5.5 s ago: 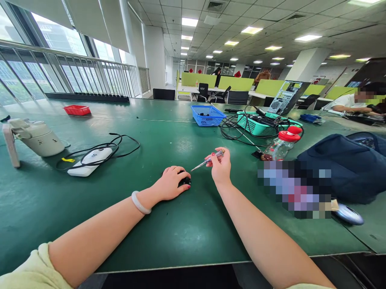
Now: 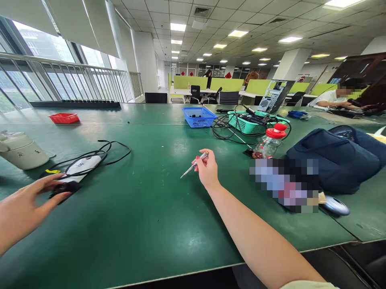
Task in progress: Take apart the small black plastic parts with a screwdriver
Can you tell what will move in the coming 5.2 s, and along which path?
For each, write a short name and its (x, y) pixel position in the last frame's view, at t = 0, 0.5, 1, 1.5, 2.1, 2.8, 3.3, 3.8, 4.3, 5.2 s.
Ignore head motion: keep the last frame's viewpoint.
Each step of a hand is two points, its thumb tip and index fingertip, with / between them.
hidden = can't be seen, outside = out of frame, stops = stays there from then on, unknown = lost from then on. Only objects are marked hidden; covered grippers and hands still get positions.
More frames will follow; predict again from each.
right hand: (196, 155)/(200, 152) (194, 157)/(202, 158) (191, 162)/(195, 161) (192, 158)/(198, 158) (195, 155)/(203, 152) (195, 156)/(201, 157) (192, 158)/(196, 151) (193, 157)/(197, 153) (193, 159)/(195, 153) (188, 163)/(190, 156)

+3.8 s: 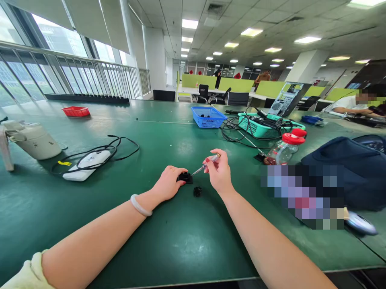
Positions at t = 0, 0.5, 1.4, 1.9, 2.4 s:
slim silver screwdriver: (205, 165) (204, 164) (199, 164) (209, 161) (216, 160)
black plastic housing: (185, 177) (186, 176) (186, 174) (186, 176) (194, 190)
left hand: (183, 180)/(188, 171) (183, 179)/(187, 170) (181, 173)/(189, 166) (177, 175)/(179, 171) (202, 200)/(203, 184)
right hand: (205, 157)/(208, 152) (204, 159)/(206, 153) (199, 163)/(201, 156) (211, 158)/(213, 150) (222, 151)/(226, 148)

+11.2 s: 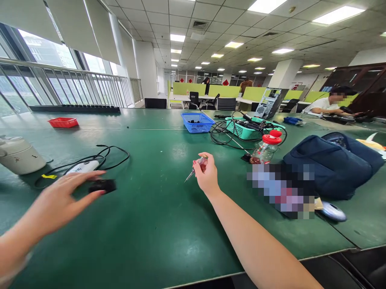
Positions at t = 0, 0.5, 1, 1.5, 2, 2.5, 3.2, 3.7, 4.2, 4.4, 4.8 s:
slim silver screwdriver: (195, 169) (193, 175) (186, 181) (189, 174) (189, 177) (189, 175) (192, 172) stops
right hand: (193, 162)/(198, 158) (186, 165)/(194, 176) (176, 178)/(182, 185) (191, 162)/(191, 175) (183, 167)/(191, 179) (190, 163)/(193, 176) (197, 152)/(197, 169) (190, 157)/(193, 173) (189, 168)/(195, 172) (190, 171)/(193, 171) (189, 166)/(195, 170)

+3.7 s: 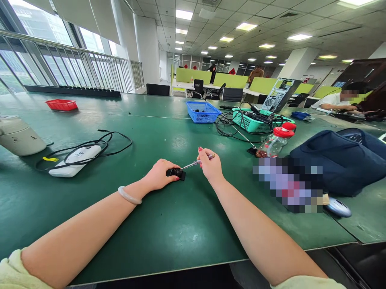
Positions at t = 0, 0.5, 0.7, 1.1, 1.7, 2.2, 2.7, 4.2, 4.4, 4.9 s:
right hand: (198, 145)/(199, 162) (196, 156)/(201, 161) (196, 160)/(199, 160) (195, 155)/(201, 159) (195, 156)/(201, 160) (193, 155)/(201, 161) (193, 154)/(200, 160) (194, 150)/(198, 159) (192, 151)/(195, 158) (194, 153)/(200, 159)

